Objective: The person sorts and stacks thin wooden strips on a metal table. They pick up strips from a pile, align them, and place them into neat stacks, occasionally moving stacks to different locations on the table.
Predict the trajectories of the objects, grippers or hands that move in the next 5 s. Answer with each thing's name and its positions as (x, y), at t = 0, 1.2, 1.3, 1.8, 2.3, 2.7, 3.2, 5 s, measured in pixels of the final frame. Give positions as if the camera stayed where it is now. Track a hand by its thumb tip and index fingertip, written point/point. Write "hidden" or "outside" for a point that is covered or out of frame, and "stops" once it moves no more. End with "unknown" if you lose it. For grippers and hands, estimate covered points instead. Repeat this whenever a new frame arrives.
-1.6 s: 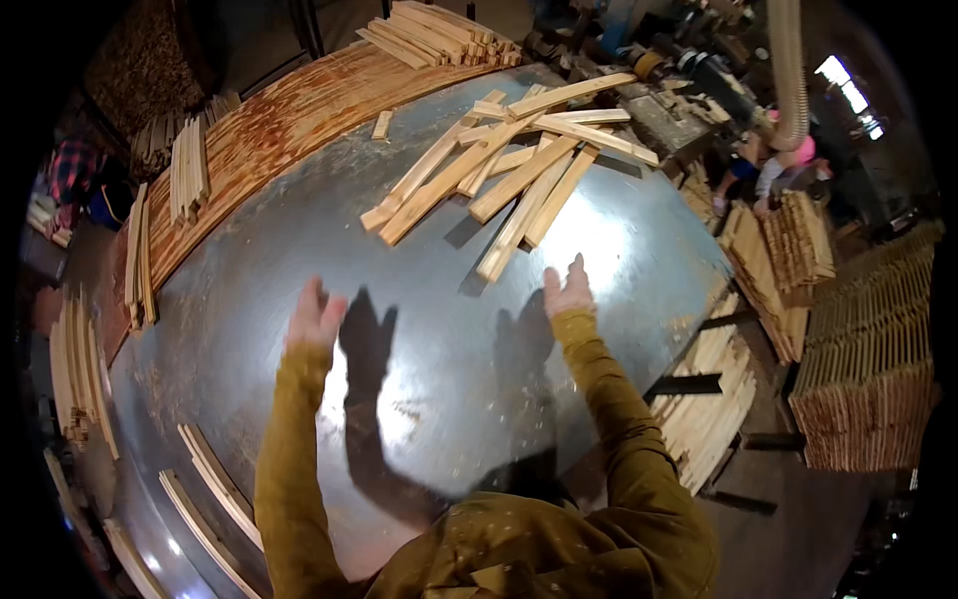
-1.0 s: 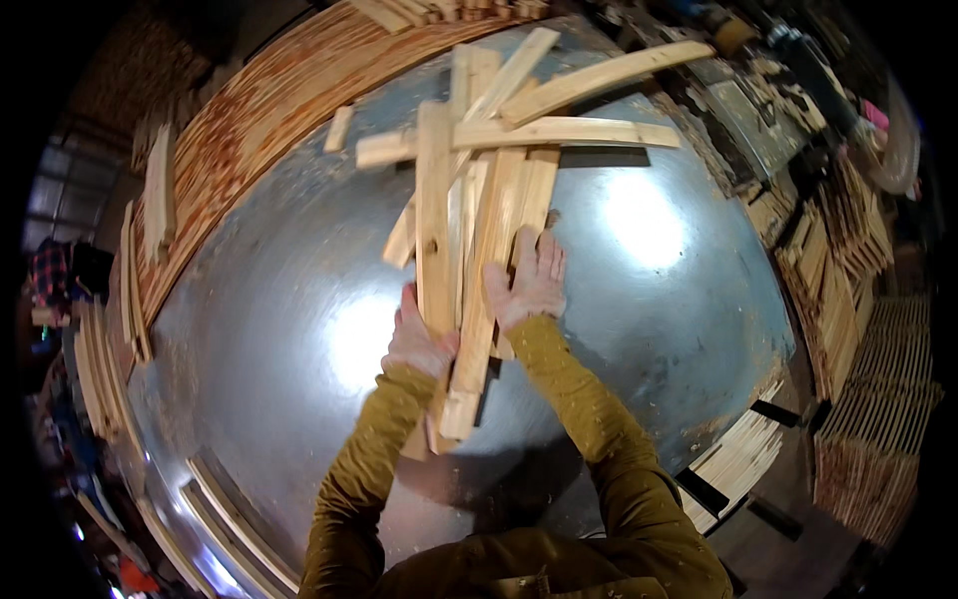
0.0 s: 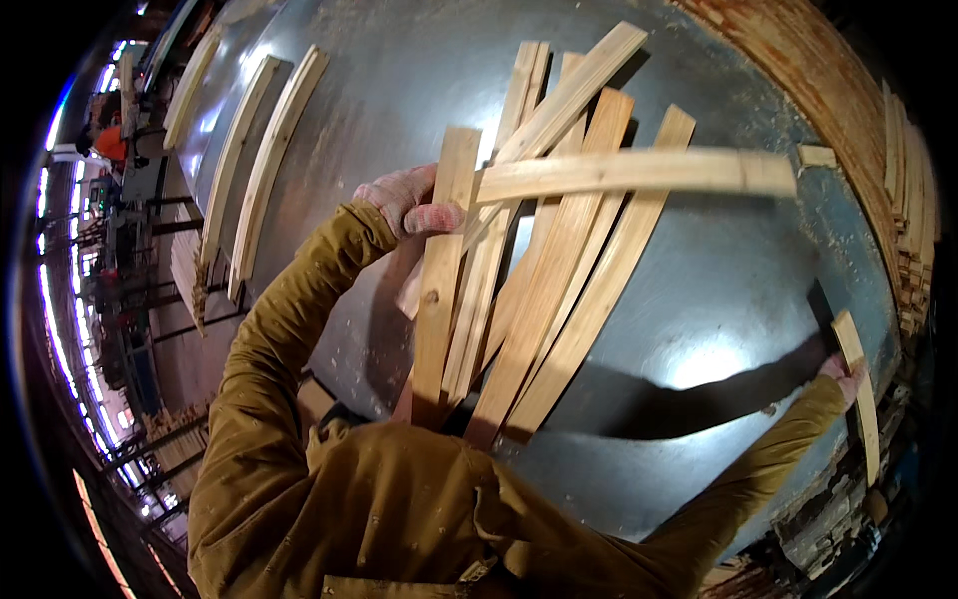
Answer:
wide stack of wooden strips: (269, 165) (269, 165) (269, 165) (281, 168) (304, 162) (285, 170) stops
tan wooden strip: (862, 392) (394, 363) (366, 292) (294, 197) (313, 178) (307, 182) (422, 271) hidden
knotted wooden strip: (442, 270) (465, 200) (388, 140) (292, 170) hidden hidden hidden hidden
flat pale wooden strip: hidden (453, 184) (453, 184) (453, 184) (453, 184) (453, 184) (453, 184) (343, 225)
left hand: (457, 213)/(456, 183) (358, 254)/(403, 242) (301, 252)/(327, 228) (265, 266)/(244, 236) (279, 264)/(256, 231) (272, 265)/(250, 229) (345, 371)/(384, 308) (320, 259)/(351, 279)
right hand: (857, 359)/(850, 349) (374, 434)/(391, 374) (359, 375)/(384, 315) (282, 270)/(305, 249) (287, 259)/(313, 246) (309, 265)/(325, 253) (342, 377)/(393, 371) (546, 390)/(591, 382)

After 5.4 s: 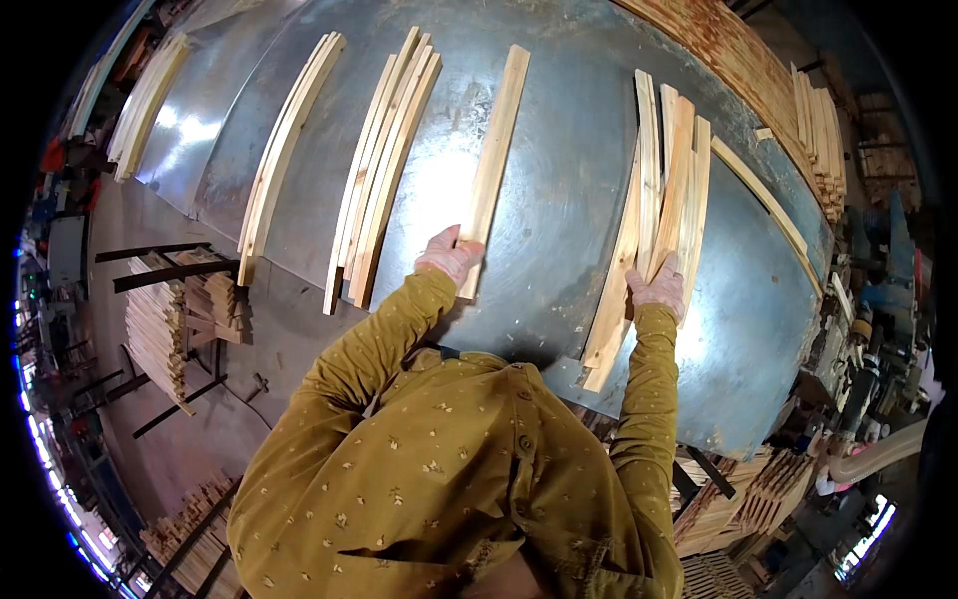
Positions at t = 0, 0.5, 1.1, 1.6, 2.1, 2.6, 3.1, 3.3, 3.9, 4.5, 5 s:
loose pile of wooden strips: (651, 217) (651, 217) (656, 224) (664, 211) (670, 211) (668, 201) hidden hidden hidden hidden hidden
wide stack of wooden strips: (382, 165) (398, 151) stops
flat pale wooden strip: (493, 169) (428, 149) hidden hidden hidden hidden hidden hidden hidden hidden hidden
orange-brown wooden strip: (672, 195) (665, 228) (560, 208) (429, 78) (378, 11) hidden hidden hidden hidden hidden hidden
pale wooden strip: hidden hidden hidden hidden hidden (666, 163) (579, 170) (554, 184) (494, 131) (566, 183) (520, 195)
pale wooden strip: hidden hidden hidden hidden hidden hidden (614, 188) (581, 196) (584, 246) (561, 204) (550, 228)
left hand: (476, 249)/(455, 229) (448, 223)/(416, 193) (513, 265)/(554, 288) (404, 135)/(402, 134) (364, 54)/(363, 66) (493, 40)/(495, 48) (581, 199)/(577, 219) (567, 222)/(561, 227) (451, 223)/(434, 200) (488, 272)/(475, 237) (510, 240)/(504, 229)
right hand: (630, 276)/(675, 255) (644, 280)/(633, 258) (633, 271)/(674, 251) (637, 277)/(678, 257) (640, 287)/(682, 266) (647, 259)/(669, 251) (594, 265)/(600, 252) (576, 279)/(582, 260) (708, 217)/(694, 215) (574, 298)/(618, 264) (546, 208)/(573, 216)

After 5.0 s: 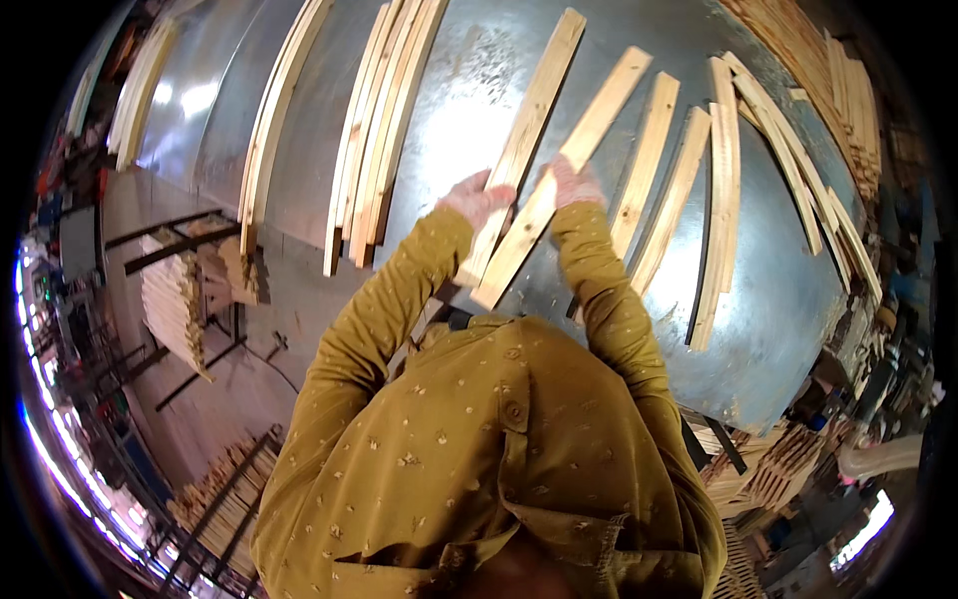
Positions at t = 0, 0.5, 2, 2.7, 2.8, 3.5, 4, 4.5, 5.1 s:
narrow stack of wooden strips: (272, 120) (272, 120) (285, 103) (278, 117) stops
pale wooden strip: (524, 142) (508, 143) (300, 81) hidden hidden hidden hidden hidden hidden
pale wooden strip: (561, 177) (590, 181) hidden hidden hidden hidden hidden hidden hidden
knotted wooden strip: (635, 180) (635, 180) (633, 187) (580, 150) (580, 144) (457, 94) hidden hidden hidden
pale wooden strip: (668, 210) (668, 210) (668, 210) (668, 210) (668, 214) (703, 188) (602, 152) (480, 159) (484, 148)
small bunch of wooden strips: (720, 207) (720, 207) (720, 207) (720, 207) (720, 207) (700, 172) (613, 210) (581, 176) (501, 140)
left hand: (514, 192)/(510, 180) (445, 166)/(535, 184) (296, 177)/(273, 168) (530, 177)/(568, 200) (546, 185)/(575, 203) (421, 195)/(397, 167) (570, 191)/(570, 190) (488, 213)/(471, 201) (524, 227)/(478, 180)
right hand: (554, 156)/(586, 163) (618, 155)/(581, 153) (599, 194)/(648, 173) (604, 178)/(634, 169) (632, 209)/(673, 205) (683, 246)/(721, 228) (622, 200)/(588, 197) (570, 177)/(578, 178) (492, 151)/(516, 141)

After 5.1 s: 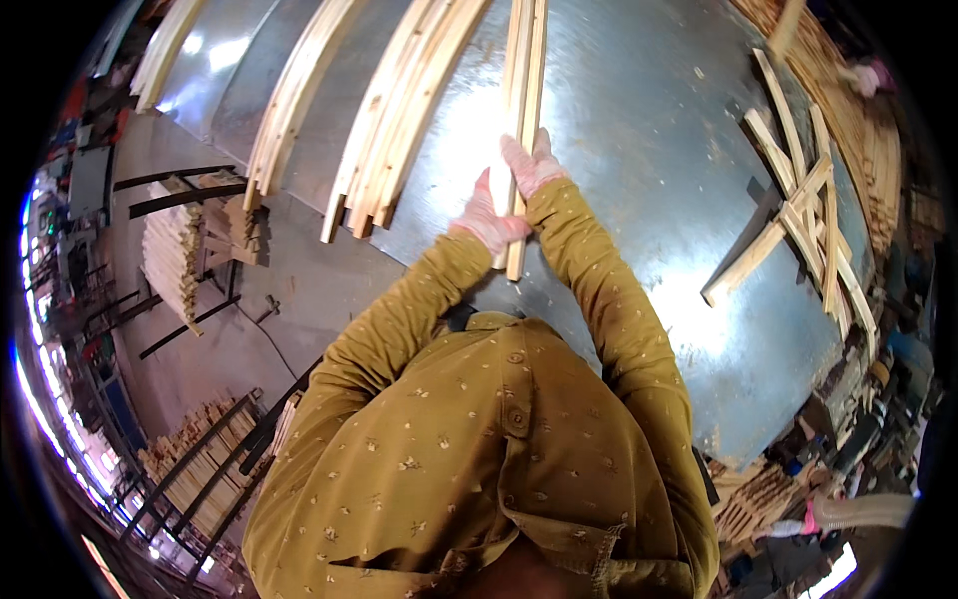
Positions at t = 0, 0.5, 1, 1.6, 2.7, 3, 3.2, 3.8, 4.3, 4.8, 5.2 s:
wide stack of wooden strips: (397, 108) (426, 91) (452, 70) outside (410, 60) (410, 60) (410, 60) (407, 58) (431, 60) (420, 57) (420, 57)
narrow stack of wooden strips: (295, 93) (295, 93) (295, 93) (295, 93) (295, 93) (300, 46) (269, 44) stops
small bunch of wooden strips: (525, 132) (471, 108) hidden hidden hidden hidden hidden hidden hidden hidden hidden
thin pointed wooden strip: hidden hidden hidden hidden (409, 24) (609, 86) (560, 88) (536, 91) (538, 93) (578, 106) (483, 48)
flat pale wooden strip: hidden hidden hidden hidden hidden hidden hidden (453, 78) (467, 76) (476, 87) (258, 56)
left hand: (535, 221)/(496, 167) (377, 90)/(356, 70) (448, 62)/(429, 25) outside (367, 105)/(364, 76) (313, 125)/(275, 91) (387, 121)/(368, 82) (415, 149)/(425, 100) (416, 188)/(440, 163) (459, 165)/(448, 109) (285, 125)/(252, 85)
right hand: (516, 140)/(541, 135) (456, 107)/(505, 93) (490, 47)/(512, 39) outside (380, 156)/(429, 108) (535, 170)/(548, 171) (481, 173)/(529, 165) (448, 176)/(485, 171) (460, 179)/(510, 175) (486, 204)/(533, 190) (414, 149)/(455, 137)

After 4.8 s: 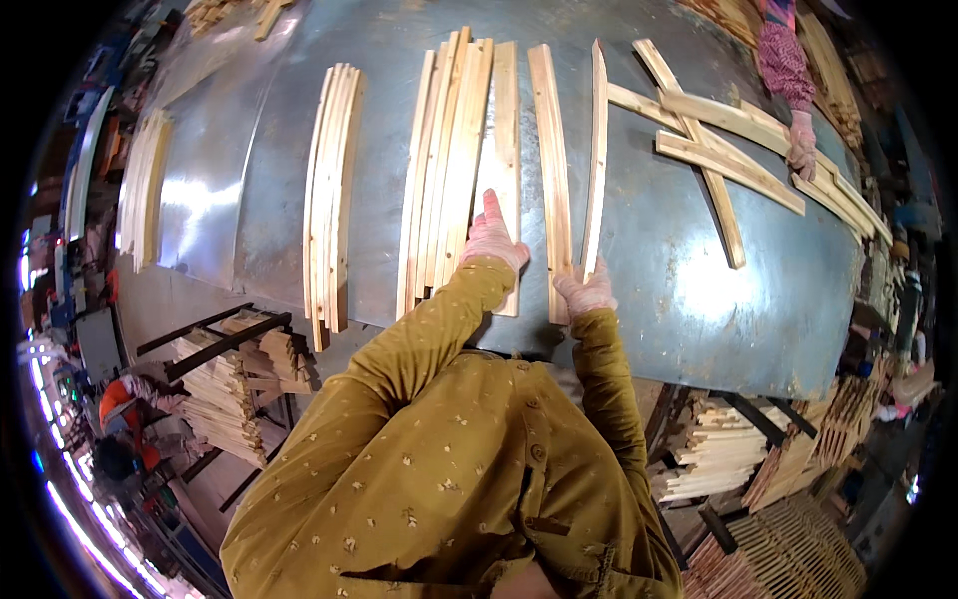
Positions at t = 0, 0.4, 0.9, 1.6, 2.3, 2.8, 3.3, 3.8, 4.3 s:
narrow stack of wooden strips: (329, 202) (329, 202) (329, 202) (329, 202) (330, 157) (372, 168) stops
thin pointed wooden strip: (596, 157) (490, 130) (387, 187) (385, 88) (775, 324) (730, 476) (740, 430) hidden hidden
flat pale wooden strip: (506, 172) (300, 205) (312, 227) (269, 215) (343, 166) hidden hidden hidden hidden
curved wooden strip: hidden hidden hidden hidden (737, 165) (737, 165) (737, 165) (737, 165) (729, 95)
knotted wooden strip: hidden hidden hidden hidden (710, 161) (710, 161) (710, 161) (710, 161) (684, 127)
left hand: (522, 251)/(487, 201) (371, 273)/(299, 237) (349, 249)/(258, 246) (237, 264)/(217, 247) (347, 218)/(305, 178) (530, 218)/(542, 177) (627, 299)/(637, 256) (662, 288)/(653, 244) (641, 281)/(621, 252)
right hand: (554, 276)/(585, 247) (468, 249)/(496, 223) (407, 311)/(413, 244) (476, 236)/(488, 167) (657, 395)/(685, 393) (695, 473)/(686, 480) (716, 433)/(701, 437) (772, 419)/(783, 422) (730, 174)/(749, 150)

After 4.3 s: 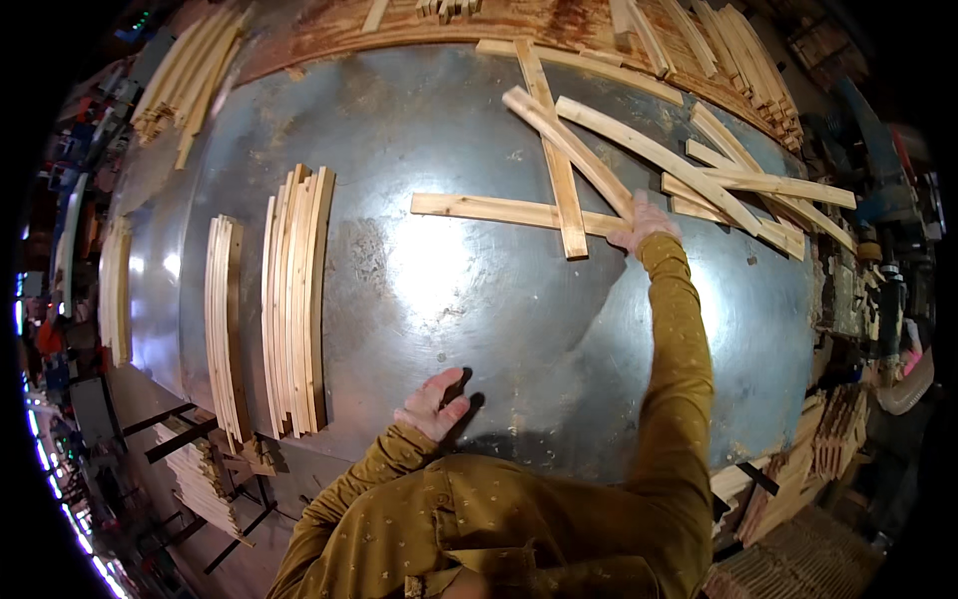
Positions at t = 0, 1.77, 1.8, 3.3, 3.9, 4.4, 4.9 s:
narrow stack of wooden strips: (225, 329) (225, 329) (225, 329) (225, 329) (230, 324) (205, 339) (205, 339)
curved wooden strip: (576, 153) (451, 279) (446, 288) (209, 381) (237, 328) hidden hidden
knotted wooden strip: (521, 213) (433, 290) (431, 294) (266, 341) (375, 288) (256, 284) (256, 307)
left hand: (468, 401)/(457, 369) (467, 302)/(484, 303) (463, 298)/(479, 299) (228, 413)/(212, 390) (250, 365)/(216, 353) (241, 346)/(209, 313) (257, 372)/(239, 360)
right hand: (606, 242)/(634, 203) (511, 355)/(518, 321) (513, 366)/(520, 332) (276, 317)/(260, 288) (366, 308)/(383, 297) (356, 283)/(323, 256) (333, 333)/(312, 311)

